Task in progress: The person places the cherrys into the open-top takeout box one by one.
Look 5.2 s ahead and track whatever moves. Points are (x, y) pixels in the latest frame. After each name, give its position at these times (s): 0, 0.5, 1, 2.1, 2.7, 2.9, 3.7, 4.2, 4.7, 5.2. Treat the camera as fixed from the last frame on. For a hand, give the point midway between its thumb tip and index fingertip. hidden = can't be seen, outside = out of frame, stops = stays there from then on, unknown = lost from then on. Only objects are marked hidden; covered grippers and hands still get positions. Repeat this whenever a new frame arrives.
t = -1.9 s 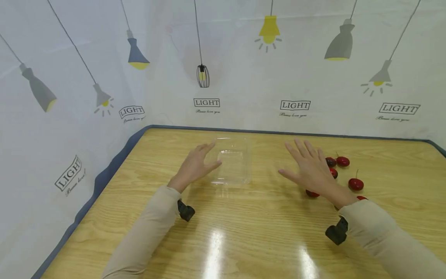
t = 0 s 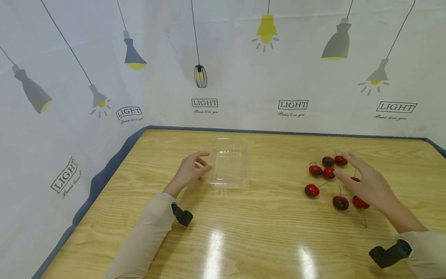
right hand: (333, 160) (351, 167) (365, 177) (361, 203) (361, 206) (359, 208) (356, 211) stops

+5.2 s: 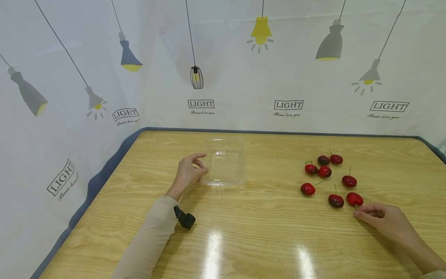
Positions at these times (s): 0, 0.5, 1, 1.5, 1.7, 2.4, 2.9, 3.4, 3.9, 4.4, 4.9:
red cherry: (355, 200) (355, 199) (354, 199) (354, 200) (354, 200) (359, 200) (357, 196) (354, 192) (348, 186) (337, 180) (324, 174)
right hand: (350, 208) (351, 207) (355, 205) (360, 199) (360, 198) (360, 195) (358, 191) (356, 186) (352, 180) (341, 174) (328, 169)

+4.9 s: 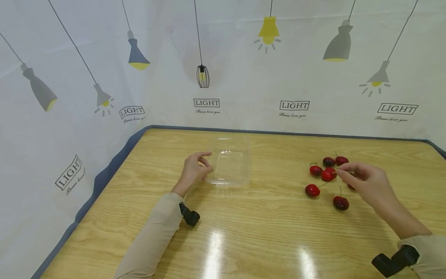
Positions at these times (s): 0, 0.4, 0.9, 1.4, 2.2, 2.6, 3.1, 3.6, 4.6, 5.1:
red cherry: (329, 175) (318, 170) (303, 168) (287, 167) (268, 164) (260, 162) (252, 159) (245, 158) (239, 151) (238, 149)
right hand: (334, 171) (321, 166) (307, 162) (291, 161) (273, 158) (264, 156) (257, 153) (249, 151) (240, 144) (239, 140)

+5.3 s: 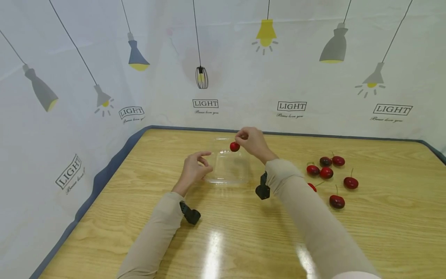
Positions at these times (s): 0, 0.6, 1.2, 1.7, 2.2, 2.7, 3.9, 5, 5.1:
red cherry: (235, 146) (229, 147) (226, 148) (226, 149) (226, 152) (226, 153) stops
right hand: (236, 139) (231, 139) (230, 139) (229, 142) (228, 144) stops

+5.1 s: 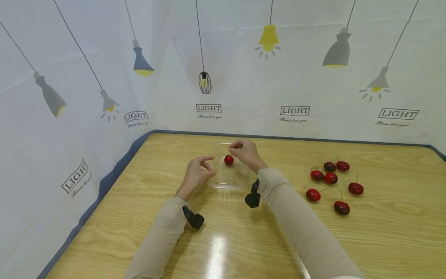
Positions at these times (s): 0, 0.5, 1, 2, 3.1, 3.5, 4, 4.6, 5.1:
right hand: (230, 149) (235, 145) (236, 145) (241, 153) (268, 154) (280, 158) (305, 160) (328, 171) (336, 180)

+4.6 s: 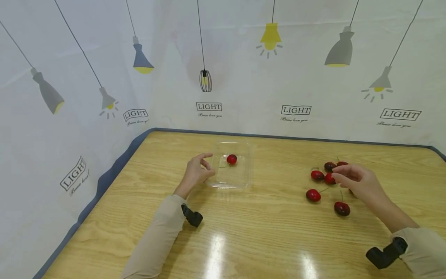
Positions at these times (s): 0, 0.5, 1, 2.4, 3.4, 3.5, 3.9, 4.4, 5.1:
right hand: (329, 171) (336, 181) (337, 185) (327, 189) (330, 188) stops

